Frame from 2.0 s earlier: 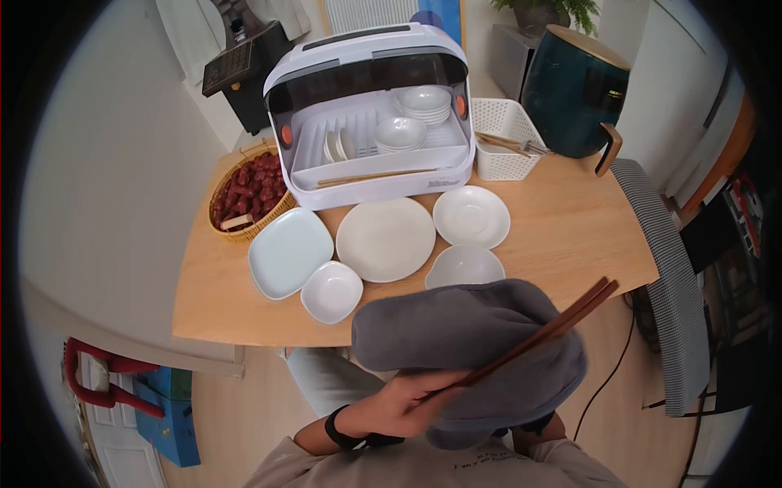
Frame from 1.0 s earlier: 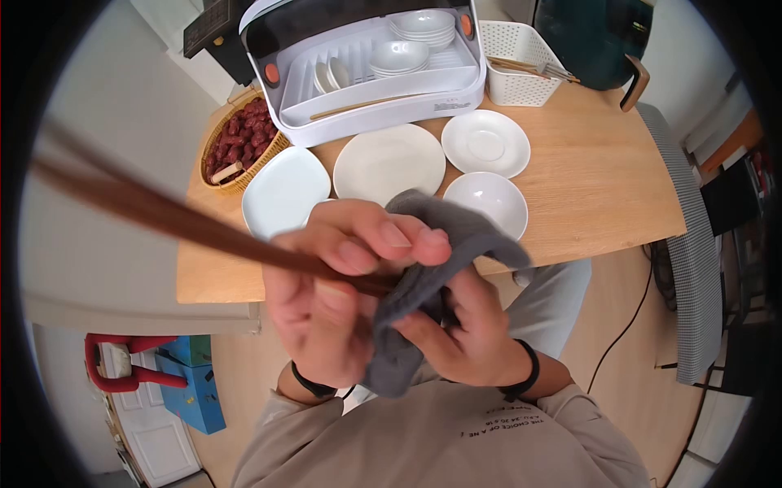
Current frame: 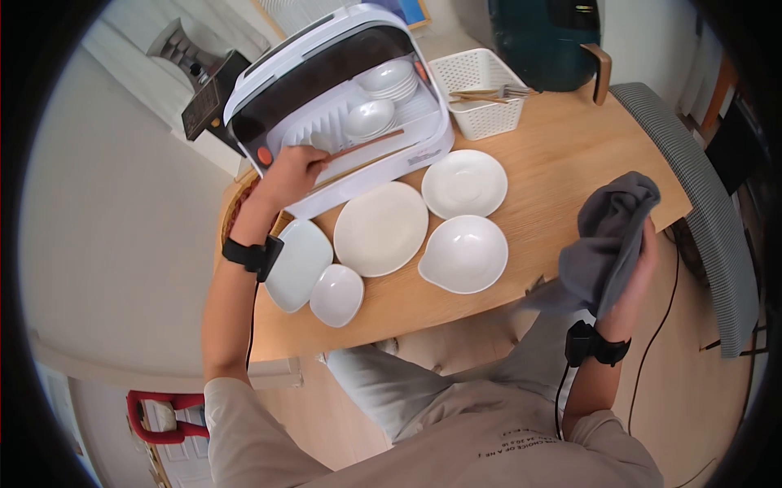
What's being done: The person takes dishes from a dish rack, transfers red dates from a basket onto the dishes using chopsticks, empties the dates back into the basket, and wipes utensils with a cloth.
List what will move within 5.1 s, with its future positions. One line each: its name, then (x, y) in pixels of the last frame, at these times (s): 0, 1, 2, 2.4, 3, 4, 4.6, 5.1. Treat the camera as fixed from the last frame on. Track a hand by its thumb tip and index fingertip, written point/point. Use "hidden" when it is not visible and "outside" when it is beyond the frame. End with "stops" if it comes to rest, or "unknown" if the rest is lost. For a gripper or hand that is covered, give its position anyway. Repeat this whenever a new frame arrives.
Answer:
gray cloth: (605, 244) (561, 130) (556, 125) (551, 153) (536, 147) (396, 141) (367, 143) (338, 111)
dark brown chopsticks: (354, 149) hidden hidden (376, 159) stops
pair of light wooden chopsticks: (479, 95) (488, 93) (480, 50) (295, 43) (321, 174) (350, 179) (333, 178) (334, 147)
left hand: (320, 165)/(325, 159) (475, 94)/(487, 85) (481, 57)/(479, 54) (310, 73)/(326, 72) (281, 202)/(291, 172) (304, 222)/(312, 185) (294, 211)/(297, 188) (278, 189)/(281, 174)
right hand: (646, 216)/(623, 196) (585, 85)/(568, 84) (579, 88)/(565, 93) (547, 98)/(550, 115) (532, 148)/(550, 141) (412, 181)/(386, 128) (352, 160)/(341, 139) (351, 93)/(345, 66)

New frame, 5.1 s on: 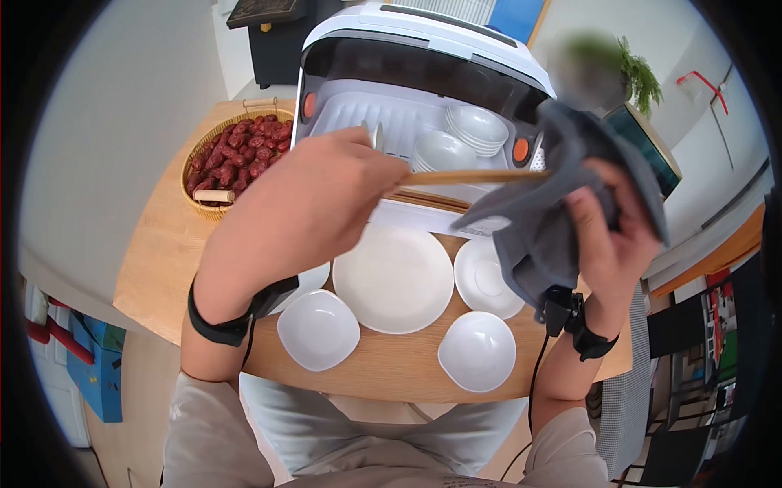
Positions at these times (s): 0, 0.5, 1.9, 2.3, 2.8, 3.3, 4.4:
gray cloth: (562, 201) (443, 224) (578, 314) (578, 314) (557, 317) (612, 296) (571, 190)
pair of light wooden chopsticks: (440, 178) (362, 93) (409, 201) (417, 199) stops
single light wooden chopstick: hidden hidden (588, 226) (548, 283) (463, 221) (437, 242) (368, 93)
left hand: (371, 190)/(392, 176) (406, 119)/(431, 101) (396, 202)/(402, 189) (478, 256)/(501, 222) (417, 236)/(433, 219) (403, 253)/(425, 241) (377, 106)/(391, 99)
right hand: (570, 187)/(587, 159) (486, 202)/(490, 174) (626, 237)/(627, 250) (652, 304)/(653, 295) (572, 322)/(583, 295) (661, 309)/(651, 287) (584, 188)/(592, 141)

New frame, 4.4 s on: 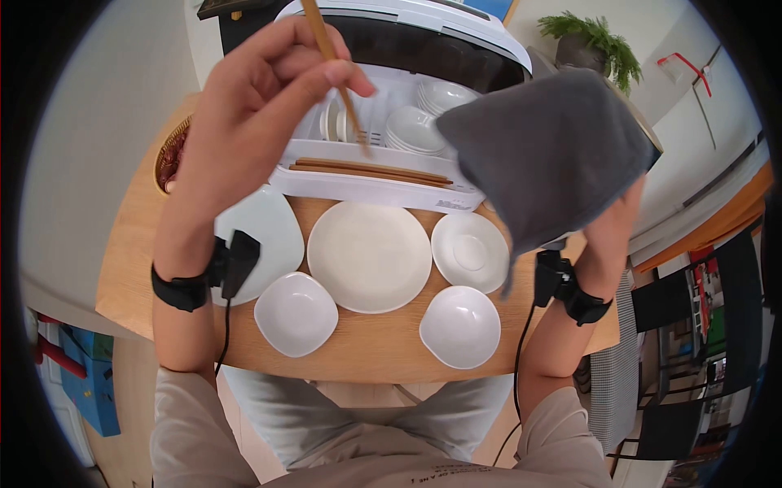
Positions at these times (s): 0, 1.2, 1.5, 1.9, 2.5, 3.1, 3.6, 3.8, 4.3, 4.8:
gray cloth: (550, 152) (580, 216) (543, 175) (557, 183) (541, 194) (546, 177) (473, 186) (463, 189) (603, 232) (525, 186)
single light wooden chopstick: (332, 61) (396, 172) stops
metal table knife: (532, 182) (532, 182) (532, 182) (532, 167) (475, 188) (464, 147) (382, 92) (378, 79) (395, 125) (384, 174)
left hand: (340, 68)/(354, 62) (340, 165)/(342, 162) (359, 165)/(362, 161) (373, 162)/(376, 157) (393, 187)/(432, 162) (376, 143)/(408, 127) (406, 126)/(415, 107) (387, 102)/(400, 88) (348, 138)/(360, 127) (339, 169)/(357, 166)
right hand: (564, 150)/(570, 103) (597, 187)/(587, 172) (544, 177)/(540, 167) (564, 179)/(560, 165) (559, 213)/(538, 174) (561, 166)/(544, 133) (483, 171)/(481, 115) (490, 185)/(471, 133) (635, 206)/(628, 188) (530, 169)/(523, 163)

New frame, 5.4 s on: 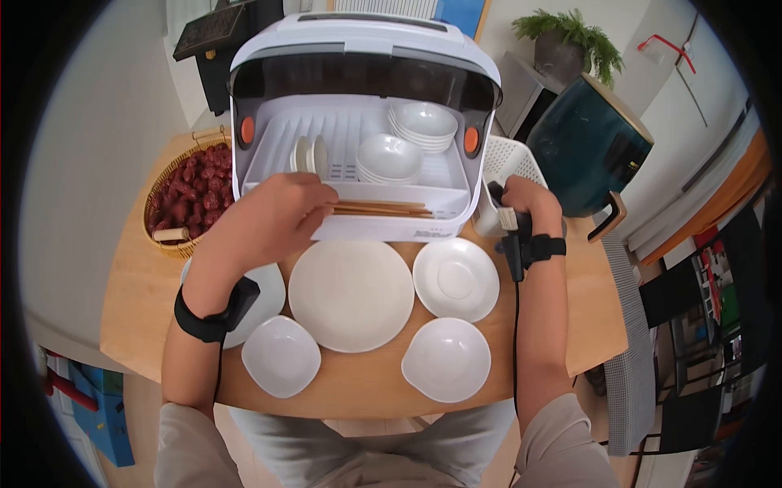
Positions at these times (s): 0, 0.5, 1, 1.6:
gray cloth: (505, 213) (542, 185) (433, 266) (505, 247)
left hand: (322, 210)/(330, 202) (323, 215)/(334, 197) (339, 239)/(364, 191) (251, 201)/(251, 180)
right hand: (509, 200)/(507, 196) (557, 158)/(553, 149) (469, 242)/(443, 223) (548, 212)/(525, 180)

